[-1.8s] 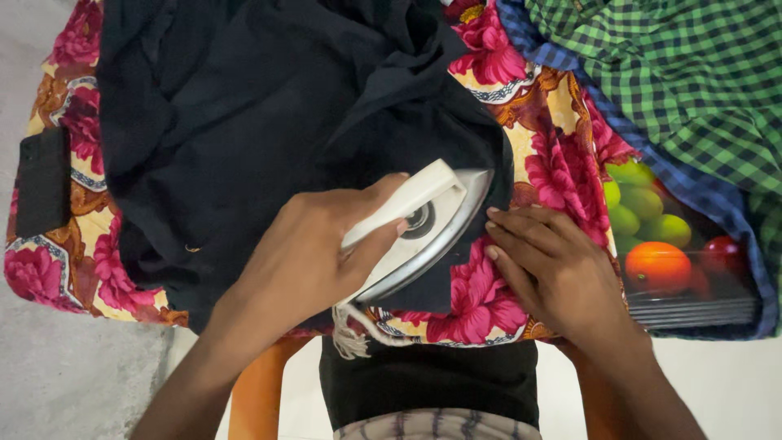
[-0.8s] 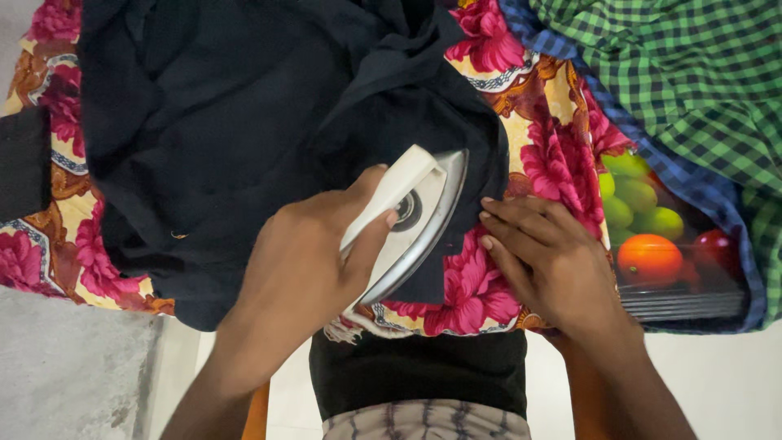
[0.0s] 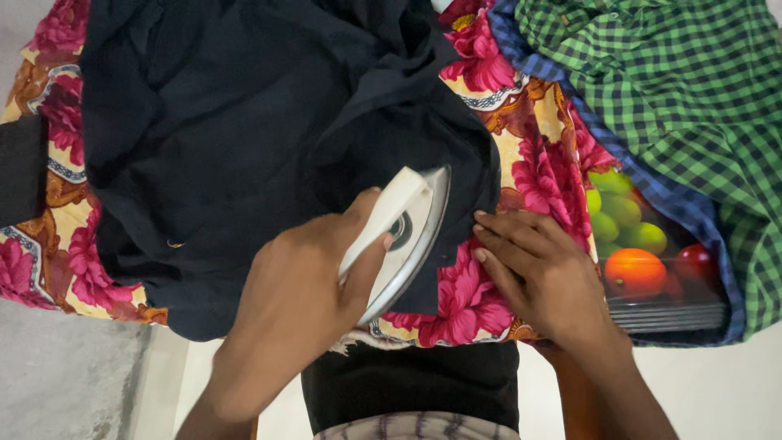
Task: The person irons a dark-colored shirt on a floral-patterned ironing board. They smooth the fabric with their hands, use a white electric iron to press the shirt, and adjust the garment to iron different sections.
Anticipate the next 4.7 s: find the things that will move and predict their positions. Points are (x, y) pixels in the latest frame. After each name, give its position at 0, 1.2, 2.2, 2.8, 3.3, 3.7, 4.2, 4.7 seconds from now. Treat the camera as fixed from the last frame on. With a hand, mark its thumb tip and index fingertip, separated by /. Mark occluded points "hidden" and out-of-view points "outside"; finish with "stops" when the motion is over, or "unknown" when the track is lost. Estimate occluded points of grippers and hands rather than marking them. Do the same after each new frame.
white electric iron: (396, 242) (528, 175) (587, 145) (611, 184) (610, 192) (561, 181) stops
dark navy shirt: (266, 144) (266, 144) (266, 144) (266, 144) (266, 144) (266, 144) (201, 177) (203, 158)
left hand: (382, 242)/(375, 192) (525, 179)/(509, 139) (618, 239)/(582, 199) (611, 266)/(604, 232) (576, 304)/(571, 248) (221, 220)/(177, 203) (203, 258)/(160, 243) (150, 260)/(154, 246)
right hand: (481, 254)/(479, 230) (597, 204)/(574, 188) (667, 249)/(624, 204) (588, 269)/(607, 240) (589, 259)/(614, 231) (513, 303)/(536, 276) (376, 299)/(367, 258) (355, 241)/(350, 213)

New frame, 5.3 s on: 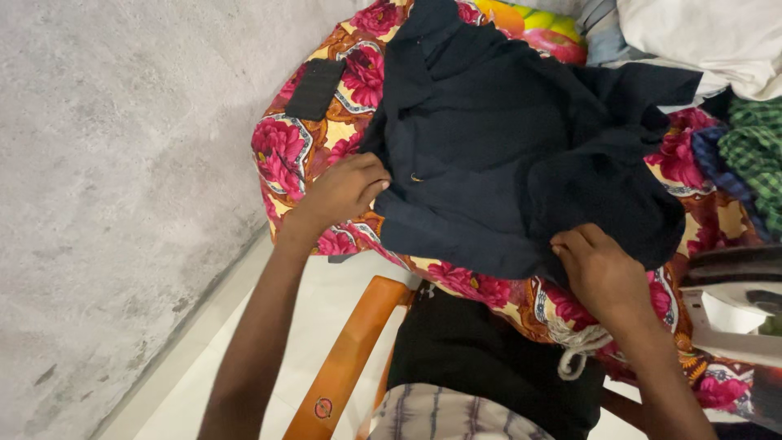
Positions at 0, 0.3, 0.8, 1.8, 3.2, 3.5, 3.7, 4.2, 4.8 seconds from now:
dark navy shirt: (516, 149) (520, 148) (519, 144) (525, 158) (534, 156) (529, 148) (532, 147) (538, 156) (532, 155)
left hand: (385, 186)/(385, 182) (379, 181)/(381, 175) (418, 104)/(408, 97) outside (528, 144)/(503, 101) (517, 148)/(504, 117) (511, 149)/(506, 125) (496, 150)/(492, 134) (502, 156)/(493, 135)
right hand: (558, 247)/(558, 241) (537, 252)/(534, 221) (525, 202)/(531, 177) (520, 145)/(523, 136) (576, 119)/(530, 136) (550, 124)/(549, 131) (532, 133)/(541, 125) (566, 124)/(540, 146) (536, 137)/(528, 124)

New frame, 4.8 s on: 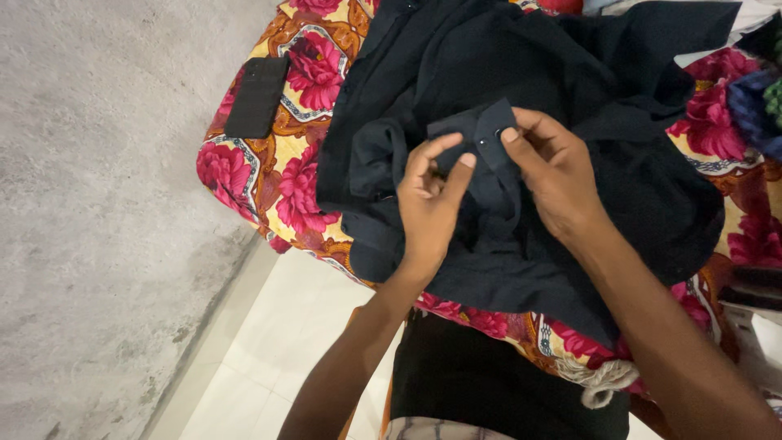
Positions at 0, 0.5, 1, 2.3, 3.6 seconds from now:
left hand: (471, 162)/(457, 138) (494, 170)/(482, 148) (474, 162)/(475, 155) stops
right hand: (506, 136)/(496, 119) (517, 129)/(507, 124) (515, 137)/(514, 130) (490, 171)/(491, 147) (490, 171)/(497, 153)

